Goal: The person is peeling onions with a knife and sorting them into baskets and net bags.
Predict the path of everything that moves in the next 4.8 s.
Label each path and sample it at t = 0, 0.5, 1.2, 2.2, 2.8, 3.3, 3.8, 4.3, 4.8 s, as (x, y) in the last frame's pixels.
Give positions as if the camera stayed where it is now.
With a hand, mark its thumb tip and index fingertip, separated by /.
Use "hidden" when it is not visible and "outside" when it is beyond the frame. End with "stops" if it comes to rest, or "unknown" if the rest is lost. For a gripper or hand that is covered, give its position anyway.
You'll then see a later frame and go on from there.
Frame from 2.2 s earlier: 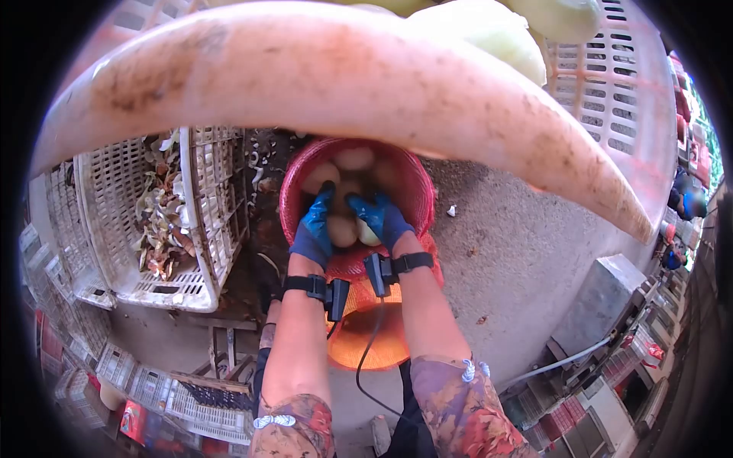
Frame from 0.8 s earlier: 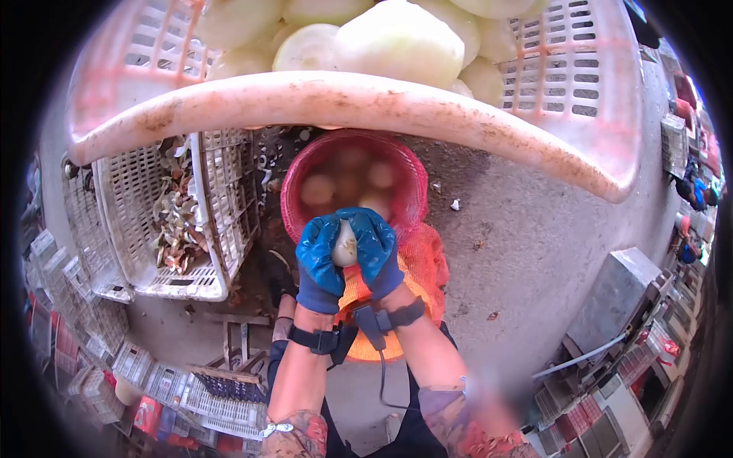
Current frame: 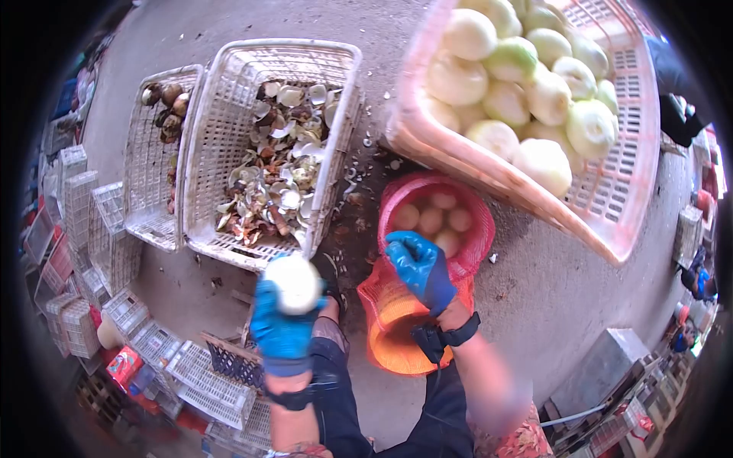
peeled white onion: (292, 284) (219, 296) (244, 277) (247, 286) (260, 277) (368, 274) (457, 303) (578, 314) (577, 199)
small knife: hidden (292, 216) (274, 270) (322, 231) (282, 203) stops
left hand: (266, 289)/(279, 262) (183, 290)/(199, 274) (210, 283)/(214, 263) (207, 293)/(213, 268) (219, 277)/(240, 257) (351, 279)/(366, 272) (436, 331)/(434, 295) (343, 332)/(334, 297) (351, 351)/(351, 322)
right hand: (386, 254)/(383, 238) (263, 218)/(278, 214) (247, 277)/(239, 262) (288, 240)/(293, 232) (274, 230)/(273, 210) (405, 272)/(378, 255) (520, 335)/(500, 278) (632, 374)/(647, 300) (511, 310)/(512, 293)

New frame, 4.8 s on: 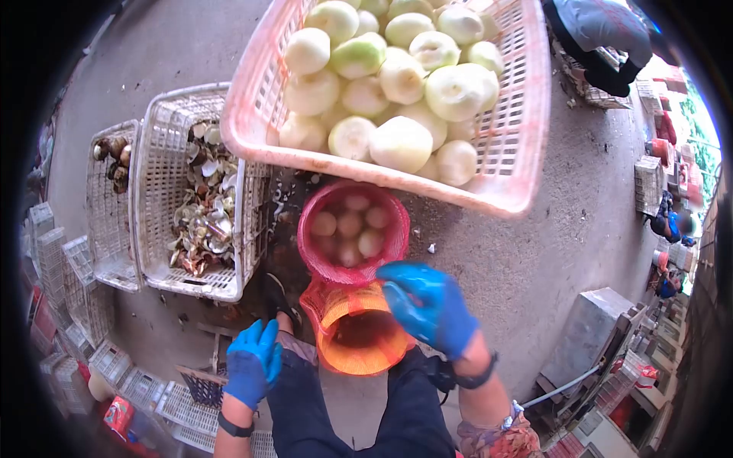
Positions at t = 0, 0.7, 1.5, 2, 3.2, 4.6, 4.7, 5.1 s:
large greenish peeled onion: hidden hidden (349, 264) (326, 288) (333, 244) (356, 100) stops
peeled white onion: hidden hidden hidden hidden (511, 176) (470, 132) stops
peeled white onion: hidden hidden hidden hidden hidden (344, 250) (331, 261) (308, 287)
left hand: (276, 349)/(271, 323) (316, 299)/(310, 283) (315, 271)/(320, 260) (325, 290)/(315, 266) (362, 285)/(320, 187) (314, 278)/(314, 263) (317, 277)/(315, 258) (303, 290)/(299, 270)
right hand: (394, 285)/(392, 268) (356, 254)/(363, 242) (344, 271)/(342, 240) (343, 225)/(349, 210) (514, 211)/(570, 165) (345, 247)/(348, 233) (333, 256)/(334, 241) (319, 219)/(335, 200)

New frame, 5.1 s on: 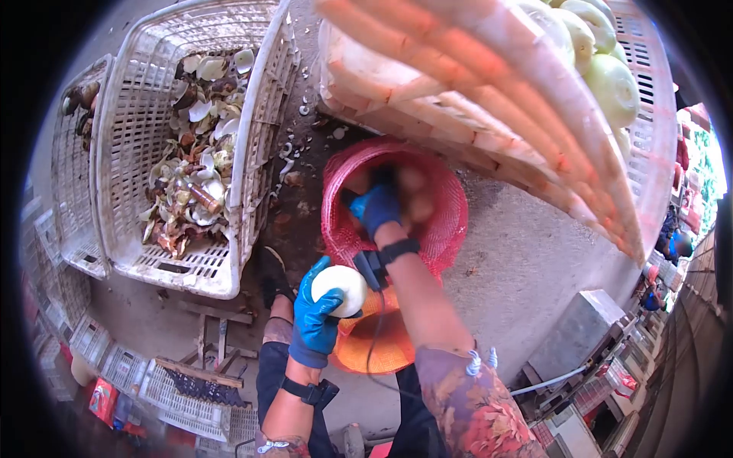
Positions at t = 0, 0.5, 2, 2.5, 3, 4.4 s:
peeled white onion: hidden hidden hidden (379, 214) (340, 289) (336, 279)
left hand: (334, 296)/(324, 264) (329, 298)/(316, 264) (342, 312)/(346, 291) (325, 289)/(334, 269) (332, 292)/(338, 260) (331, 278)/(333, 253)
right hand: (349, 190)/(371, 166) (391, 266)/(389, 219) (362, 216)/(374, 205) (376, 229)/(380, 209) (375, 214)/(380, 196) (415, 248)/(415, 210)

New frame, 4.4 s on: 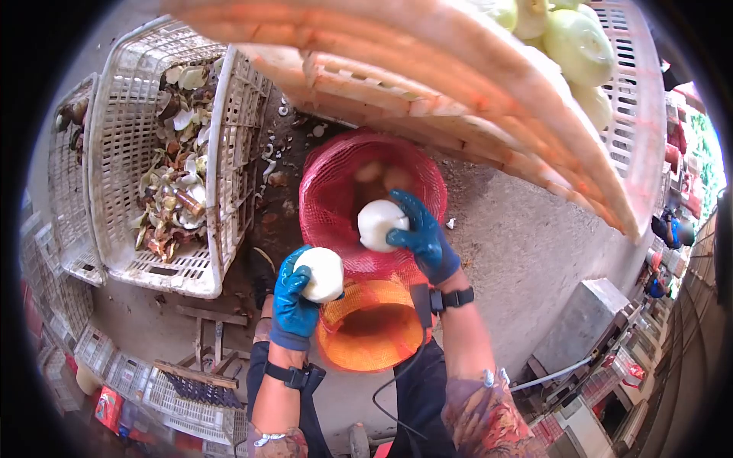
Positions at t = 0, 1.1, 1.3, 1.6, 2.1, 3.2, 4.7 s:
peeled white onion: (383, 226) (601, 35) stops

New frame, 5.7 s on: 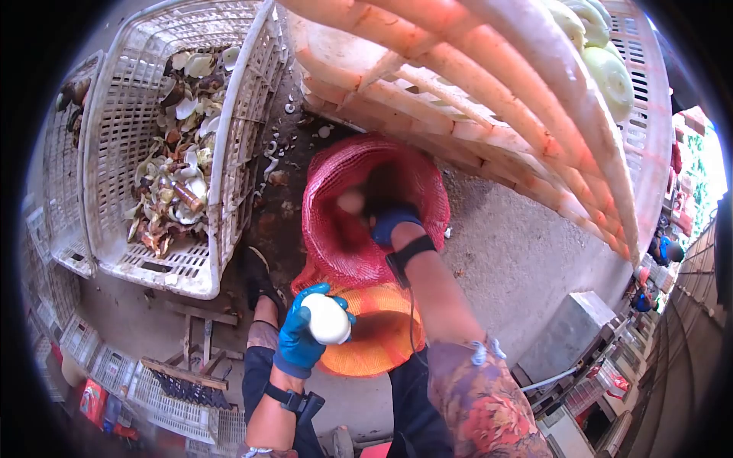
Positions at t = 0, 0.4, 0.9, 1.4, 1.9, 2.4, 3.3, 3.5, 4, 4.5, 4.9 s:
peeled white onion: (326, 318) (336, 306) (370, 360) outside stops
peeled white onion: hidden (359, 271) (547, 235) (597, 22) stops
small peeled onion: hidden hidden hidden hidden hidden (393, 237) (329, 323) (330, 304) (377, 362) (573, 7) (573, 7)
peeled white onion: hidden hidden hidden hidden hidden hidden (385, 210) (381, 246) (503, 263) (620, 16) (620, 16)
left hand: (301, 311)/(324, 286) (318, 303)/(325, 276) outside/(420, 355) unknown
right hand: (364, 217)/(371, 208) (369, 288)/(363, 254) (697, 367)/(709, 258) (606, 379)/(590, 354) (376, 216)/(383, 200) (381, 248)/(395, 213) (375, 206)/(373, 188) (381, 256)/(377, 226) (681, 384)/(680, 273) (626, 348)/(619, 327) (365, 199)/(378, 182)

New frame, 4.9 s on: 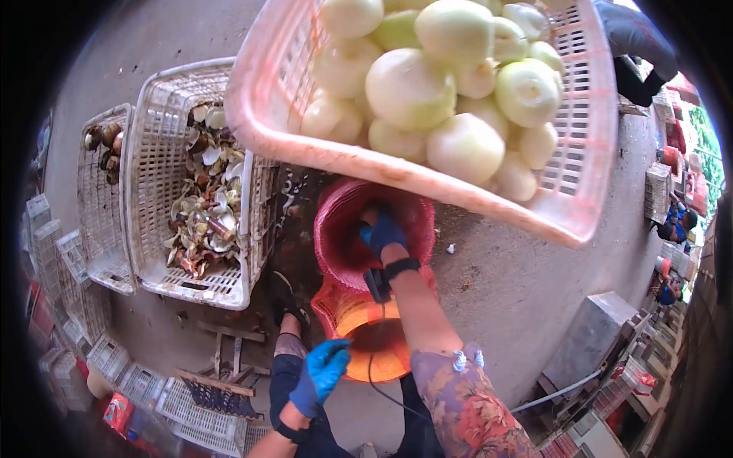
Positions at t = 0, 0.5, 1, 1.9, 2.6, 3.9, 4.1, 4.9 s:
peeled white onion: hidden hidden (367, 282) (340, 317) (329, 345) (344, 68) stops
peeled white onion: hidden hidden (366, 242) (374, 248) (371, 317) (523, 170) stops
left hand: (344, 354)/(347, 344) (344, 325)/(348, 314) (336, 296)/(346, 283) (330, 309)/(339, 297) (300, 328)/(335, 320) (333, 344)/(312, 320) (295, 350)/(285, 334) (326, 269)/(328, 264)
right hand: (365, 224)/(376, 208) (356, 238)/(359, 216) (353, 295)/(364, 262) (369, 257)/(371, 239) (390, 310)/(366, 289) (552, 233)/(574, 177) (550, 284)/(570, 235) (424, 258)/(427, 247)

